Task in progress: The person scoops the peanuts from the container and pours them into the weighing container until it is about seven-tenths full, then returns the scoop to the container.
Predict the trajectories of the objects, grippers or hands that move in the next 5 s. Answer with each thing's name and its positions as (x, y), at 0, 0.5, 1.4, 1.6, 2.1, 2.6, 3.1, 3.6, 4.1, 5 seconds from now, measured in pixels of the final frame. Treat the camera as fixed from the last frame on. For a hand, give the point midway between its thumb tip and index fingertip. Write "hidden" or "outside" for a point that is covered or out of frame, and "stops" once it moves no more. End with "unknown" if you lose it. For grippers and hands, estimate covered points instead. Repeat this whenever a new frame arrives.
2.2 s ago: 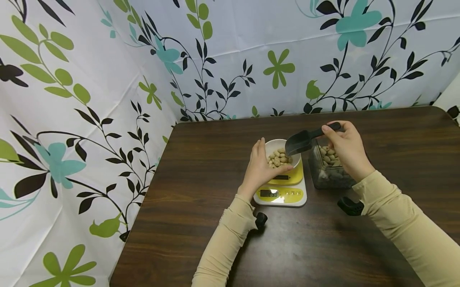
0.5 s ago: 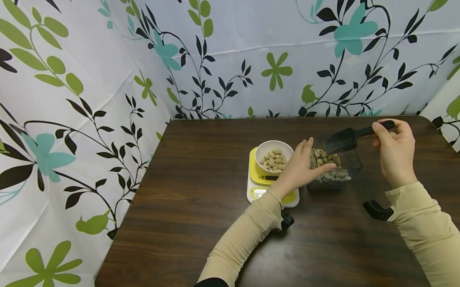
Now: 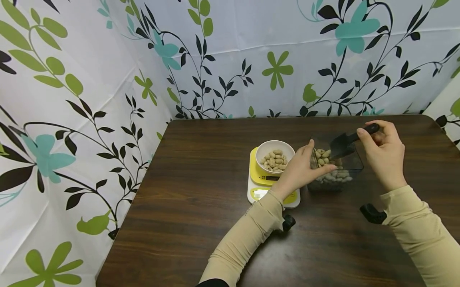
black plastic scoop: (349, 141) (343, 148) (340, 150) (339, 153) (340, 154) (343, 152) (342, 151) (340, 155) stops
right hand: (357, 127) (345, 138) (342, 141) (341, 144) (346, 143) (353, 137) (351, 139) (351, 144) (349, 142) (349, 146)

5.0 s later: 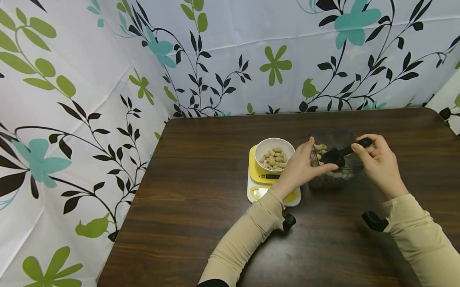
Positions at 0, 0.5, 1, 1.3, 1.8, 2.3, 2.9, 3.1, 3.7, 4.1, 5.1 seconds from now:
black plastic scoop: (341, 154) (339, 153) (341, 152) (340, 152) (340, 153) (338, 151) (344, 150) (347, 150) (351, 148) (353, 148) (357, 149)
right hand: (350, 143) (351, 143) (347, 142) (346, 140) (347, 145) (347, 141) (361, 139) (365, 139) (371, 141) (373, 143) (378, 144)

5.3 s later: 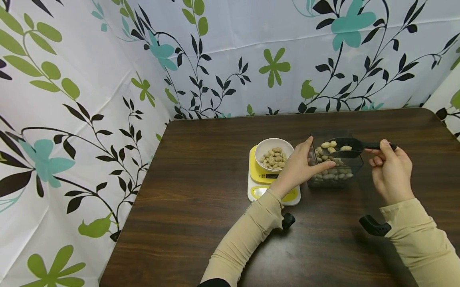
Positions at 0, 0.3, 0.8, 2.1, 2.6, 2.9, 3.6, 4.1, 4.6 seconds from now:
black plastic scoop: (356, 147) (355, 141) (341, 126) (301, 135) (301, 138) (300, 139) (300, 138) (313, 127) (346, 119)
left hand: (317, 148) (313, 144) (292, 137) (269, 152) (268, 153) (268, 153) (267, 152) (276, 141) unknown
right hand: (376, 141) (376, 135) (362, 119) (316, 123) (313, 125) (312, 124) (314, 123) (332, 114) (369, 106)

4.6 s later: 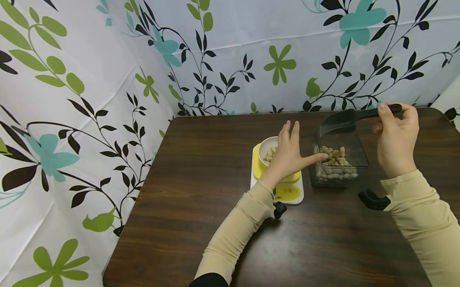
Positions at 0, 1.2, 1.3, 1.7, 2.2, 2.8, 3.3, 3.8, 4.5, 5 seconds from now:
black plastic scoop: (353, 119) (356, 131) (355, 134) (353, 137) (345, 144) (348, 147) (342, 147) stops
right hand: (377, 105) (364, 110) (359, 111) (346, 116) (336, 126) (343, 129) (342, 132) (348, 134) (348, 133) (348, 137)

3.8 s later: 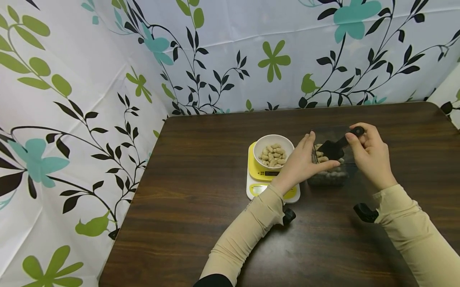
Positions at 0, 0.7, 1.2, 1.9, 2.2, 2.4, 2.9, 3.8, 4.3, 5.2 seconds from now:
black plastic scoop: (337, 146) (336, 143) (335, 147) (340, 144) (341, 146) (343, 146) (347, 147) (347, 148) (350, 148) (351, 148)
right hand: (344, 132) (344, 130) (343, 135) (355, 130) (359, 133) (361, 134) (367, 137) (365, 139) (369, 141) (370, 142)

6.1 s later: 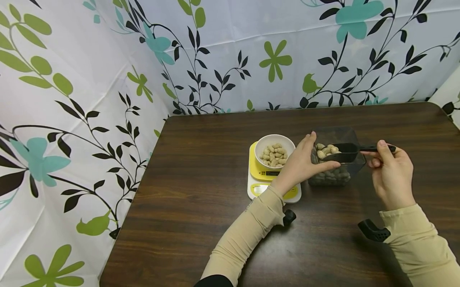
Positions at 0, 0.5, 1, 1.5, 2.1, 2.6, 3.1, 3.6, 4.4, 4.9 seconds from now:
black plastic scoop: (354, 150) (352, 150) (354, 150) (356, 151) (355, 150) (358, 147) (355, 132) (322, 126) (304, 134) (302, 136)
right hand: (375, 144) (373, 143) (375, 144) (376, 143) (375, 143) (379, 142) (377, 125) (343, 115) (320, 119) (313, 121)

